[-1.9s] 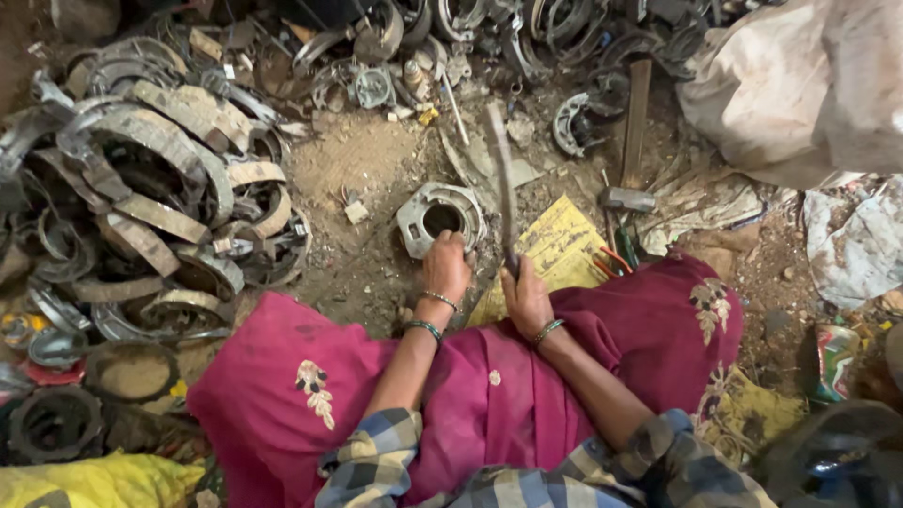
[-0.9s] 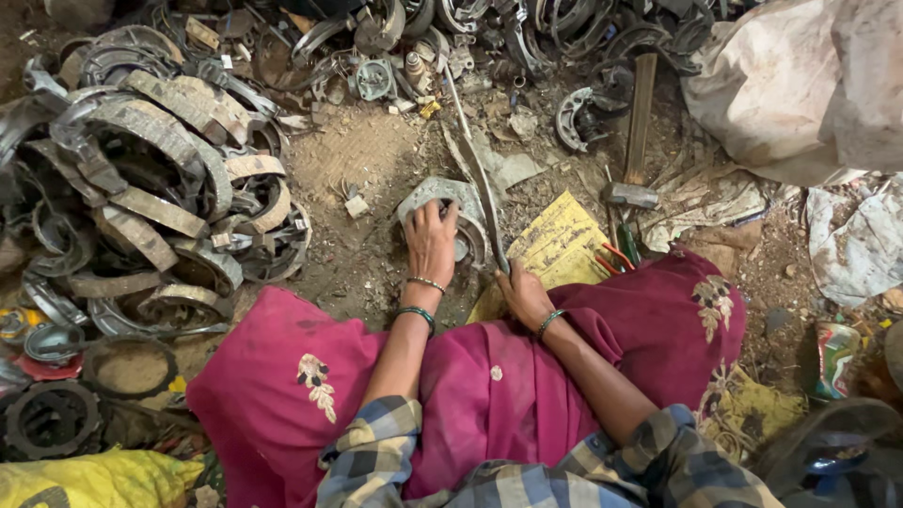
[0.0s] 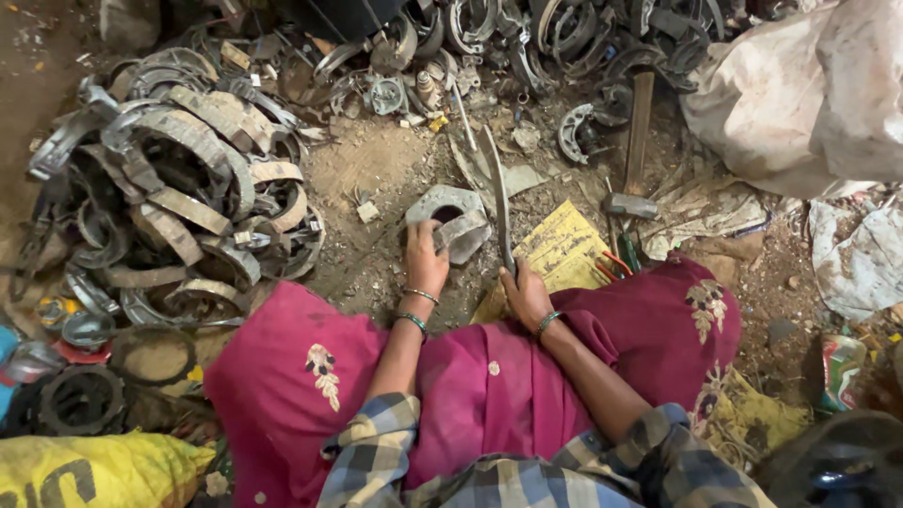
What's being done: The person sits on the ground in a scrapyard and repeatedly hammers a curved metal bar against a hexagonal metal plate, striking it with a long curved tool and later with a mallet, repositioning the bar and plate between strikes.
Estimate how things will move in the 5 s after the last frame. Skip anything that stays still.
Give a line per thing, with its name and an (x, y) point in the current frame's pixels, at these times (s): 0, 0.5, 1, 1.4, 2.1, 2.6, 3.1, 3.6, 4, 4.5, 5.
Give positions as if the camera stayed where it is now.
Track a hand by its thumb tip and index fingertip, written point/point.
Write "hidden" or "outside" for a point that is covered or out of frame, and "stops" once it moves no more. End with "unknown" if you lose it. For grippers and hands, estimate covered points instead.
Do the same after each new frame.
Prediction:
long curved machete blade: (501, 198) (483, 224) (625, 181) (540, 175) (655, 149) (521, 188) (521, 207) (502, 223) (717, 140) (608, 152) (552, 205)
right hand: (497, 262)/(509, 258) (498, 276)/(514, 268) (542, 250)/(546, 245) (527, 257)/(534, 252) (573, 243)/(573, 239) (525, 268)/(534, 262) (522, 269)/(535, 265) (517, 269)/(526, 264) (583, 248)/(582, 244) (569, 247)/(566, 247) (534, 256)/(545, 261)

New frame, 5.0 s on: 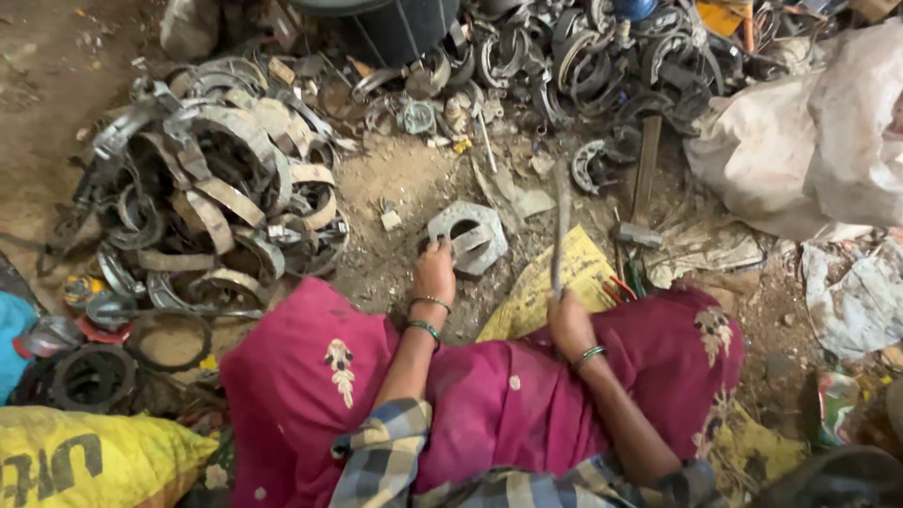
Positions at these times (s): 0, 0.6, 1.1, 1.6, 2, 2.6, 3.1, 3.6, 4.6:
long curved machete blade: (560, 233) (542, 247) (527, 240) (758, 248) (594, 199) (556, 227) (493, 248) (669, 213) (542, 210)
right hand: (541, 280)/(550, 286) (530, 297)/(540, 297) (530, 297)/(535, 297) (622, 269)/(614, 266) (571, 280)/(571, 287) (541, 290)/(549, 293) (518, 294)/(525, 301) (555, 274)/(559, 269) (541, 286)/(553, 280)

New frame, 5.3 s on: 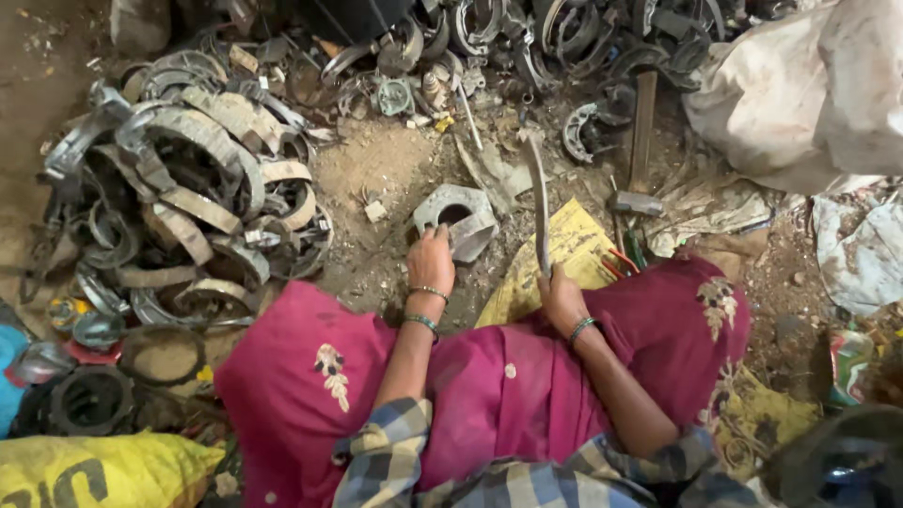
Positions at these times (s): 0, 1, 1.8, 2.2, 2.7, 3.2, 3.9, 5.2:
long curved machete blade: (542, 207) (529, 226) (528, 226) (528, 226) (553, 191) (524, 223) (544, 190) (583, 148)
curved metal brake shoe: (468, 226) (450, 219) (461, 236) (468, 232) (475, 231) (480, 227) (470, 216) (482, 231)
left hand: (443, 245)/(445, 224) (461, 233)/(449, 211) (442, 231)/(423, 217) (449, 225)/(448, 220) (459, 230)/(462, 230) (463, 229)/(466, 226) (443, 218)/(449, 224) (472, 227)/(471, 231)
right hand: (534, 267)/(548, 261) (522, 283)/(533, 289) (520, 286)/(533, 289) (516, 284)/(532, 287) (534, 270)/(539, 262) (529, 297)/(542, 281) (546, 292)/(556, 287) (558, 264)/(570, 253)

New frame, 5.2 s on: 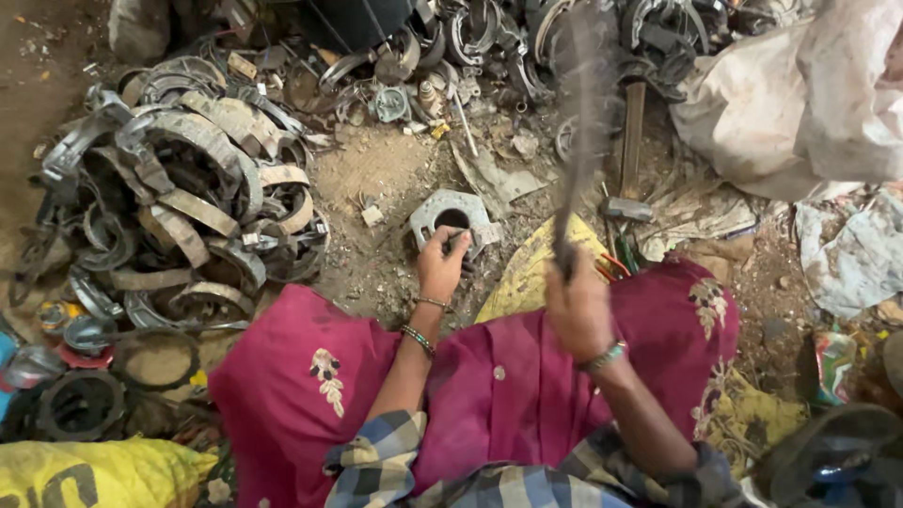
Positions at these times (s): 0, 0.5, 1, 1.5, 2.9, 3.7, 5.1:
long curved machete blade: (576, 155) (501, 226) (554, 195) (602, 182) (758, 256) (572, 223) (496, 233)
curved metal brake shoe: (477, 237) (425, 221) (464, 231) (469, 226) (474, 235) (477, 239) (465, 231)
left hand: (467, 233)/(465, 237) (458, 237)/(445, 228) (453, 232)/(457, 236) (446, 227)/(451, 233) (455, 232)/(458, 240) (463, 235)/(464, 243) (447, 228)/(451, 236)
right hand: (552, 268)/(564, 258) (517, 295)/(525, 279) (545, 301)/(554, 283) (563, 298)/(578, 279) (619, 274)/(632, 262) (542, 302)/(554, 280) (516, 297)/(524, 282)

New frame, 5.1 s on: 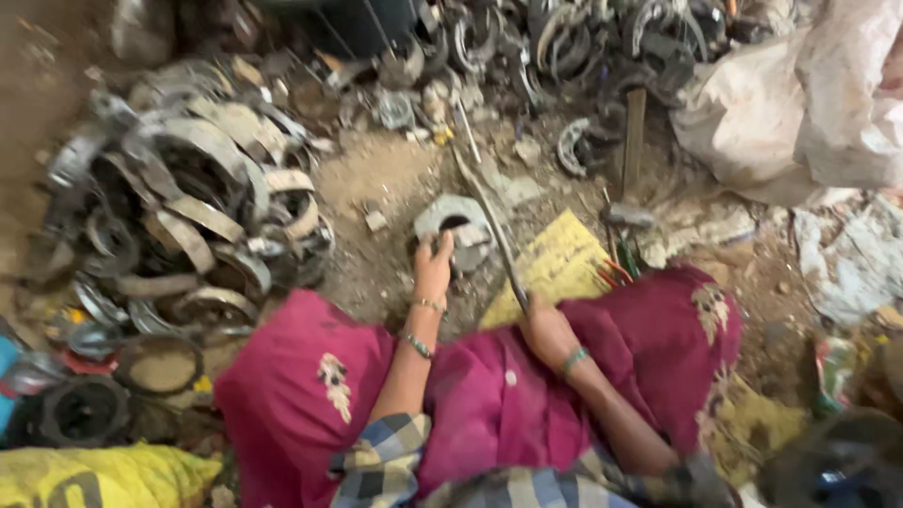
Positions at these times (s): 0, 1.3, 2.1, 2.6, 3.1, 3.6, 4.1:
long curved machete blade: (498, 237) (513, 249) (546, 228) (566, 226) (749, 250) (574, 182) (484, 241)
left hand: (449, 232)/(453, 240) (471, 239)/(465, 243) (454, 232)/(437, 224) (450, 236)/(454, 247) (467, 240)/(465, 250) (448, 232)/(453, 244) (452, 239)/(454, 251)
right hand: (518, 301)/(526, 286) (527, 306)/(535, 295) (546, 301)/(554, 294) (546, 305)/(556, 290) (616, 281)/(620, 274) (568, 293)/(578, 286) (519, 318)/(532, 297)

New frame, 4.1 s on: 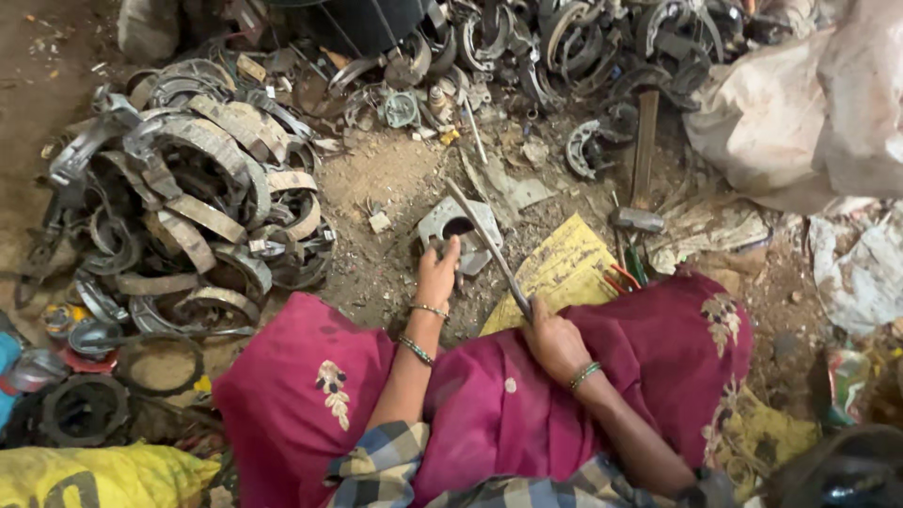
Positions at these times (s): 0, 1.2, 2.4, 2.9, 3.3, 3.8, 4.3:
long curved machete blade: (488, 243) (487, 239) (763, 242) (594, 185) (513, 249) (679, 276) (774, 278)
curved metal brake shoe: (468, 244) (465, 252) (485, 249) (477, 240) (476, 244) (489, 251) (484, 250)
left hand: (456, 240)/(458, 253) (447, 240)/(445, 258) (471, 238)/(463, 259) (459, 229)/(454, 251) (458, 231)/(454, 255) (475, 237)/(467, 254) (467, 235)/(461, 254)
right hand: (523, 322)/(536, 301) (516, 318)/(529, 310) (620, 289)/(622, 282) (578, 294)/(584, 288) (532, 322)/(547, 313) (576, 309)/(589, 299) (632, 301)/(640, 291)

